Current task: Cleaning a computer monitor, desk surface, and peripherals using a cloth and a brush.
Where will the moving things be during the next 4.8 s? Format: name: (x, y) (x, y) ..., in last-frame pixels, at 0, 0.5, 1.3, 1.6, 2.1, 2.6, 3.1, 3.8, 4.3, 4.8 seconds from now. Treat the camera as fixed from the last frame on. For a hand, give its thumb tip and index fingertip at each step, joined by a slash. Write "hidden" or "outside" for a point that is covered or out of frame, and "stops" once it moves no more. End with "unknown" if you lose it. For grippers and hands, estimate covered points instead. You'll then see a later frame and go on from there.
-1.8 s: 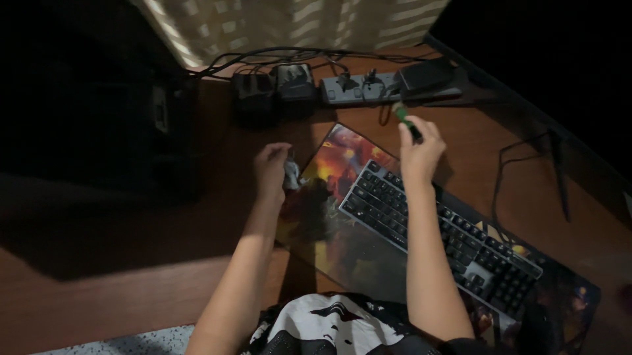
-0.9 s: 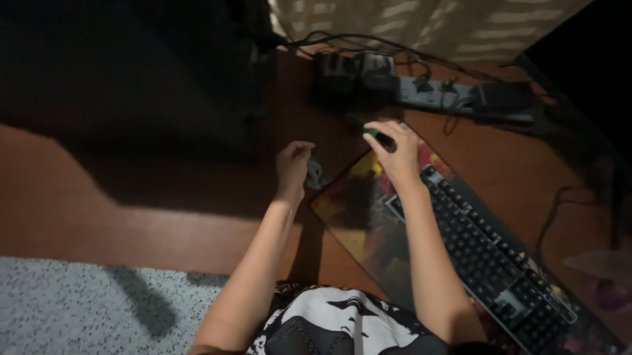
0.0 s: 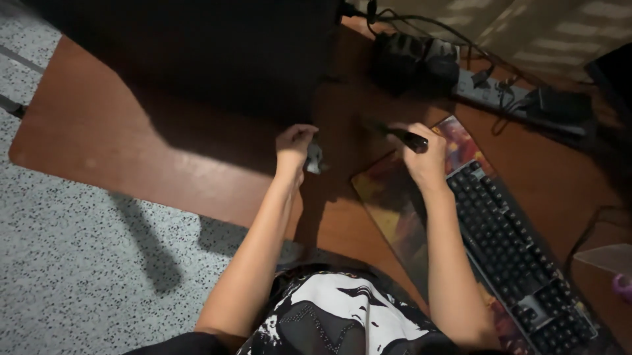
green-handled paintbrush: (397, 134) (384, 184) (315, 240) (296, 243) (167, 241) (112, 216) (146, 180) (105, 176) (215, 224) (237, 259)
small gray cloth: (314, 158) (308, 178) (262, 243) (242, 245) (171, 223) (130, 204) (109, 198) (97, 201) (129, 209) (174, 226)
left hand: (311, 132)/(315, 130) (303, 156)/(308, 151) (254, 219)/(258, 216) (235, 220)/(240, 219) (167, 198)/(172, 197) (124, 180)/(129, 178) (104, 173)/(109, 171) (89, 176)/(95, 174) (127, 181)/(132, 181) (179, 199)/(184, 200)
right hand: (387, 141)/(389, 130) (371, 184)/(371, 174) (313, 245)/(315, 235) (293, 251)/(295, 241) (167, 246)/(171, 235) (113, 219)/(118, 209) (138, 179)/(145, 171) (99, 180)/(113, 168) (203, 227)/(217, 220) (231, 264)/(238, 257)

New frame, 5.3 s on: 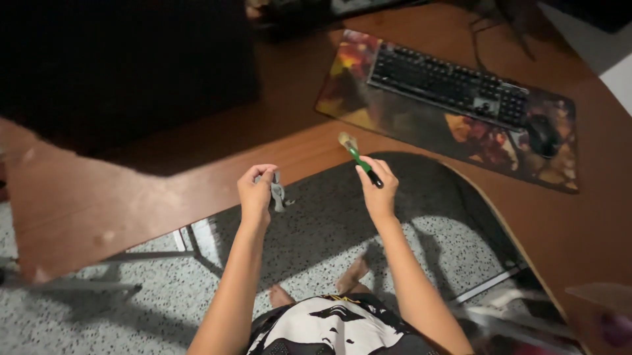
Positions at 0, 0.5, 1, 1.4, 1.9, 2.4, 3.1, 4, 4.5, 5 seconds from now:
green-handled paintbrush: (360, 161) (407, 156) (468, 170) (509, 186) (558, 241) (594, 259) outside (594, 207) (631, 248) (588, 250)
small gray cloth: (278, 193) (323, 180) (369, 179) (393, 185) (408, 203) (440, 213) (514, 216) (500, 196) (547, 214) (553, 224)
left hand: (271, 169)/(275, 168) (319, 157)/(324, 156) (370, 155)/(374, 156) (397, 160)/(401, 162) (419, 182)/(422, 185) (452, 194)/(457, 196) (522, 194)/(524, 196) (507, 176)/(511, 177) (561, 195)/(565, 199) (570, 202)/(572, 207)
right hand: (360, 167)/(363, 158) (405, 162)/(410, 153) (464, 176)/(471, 168) (506, 184)/(512, 182) (553, 243)/(562, 239) (588, 259)/(601, 259) (628, 233)/outside (598, 208)/(596, 206) outside (618, 269)/(597, 262)

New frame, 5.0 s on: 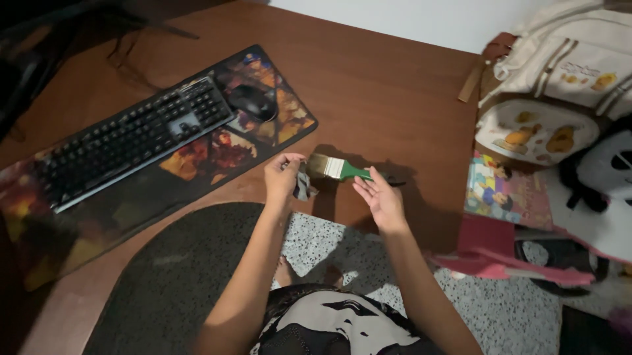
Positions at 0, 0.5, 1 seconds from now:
green-handled paintbrush: (351, 172) (283, 188) (199, 290)
small gray cloth: (303, 185) (241, 236) outside
left hand: (297, 157)/(303, 159) (222, 216)/(226, 213) outside
right hand: (374, 170)/(365, 172) (309, 181)/(305, 184) (223, 268)/(224, 269)

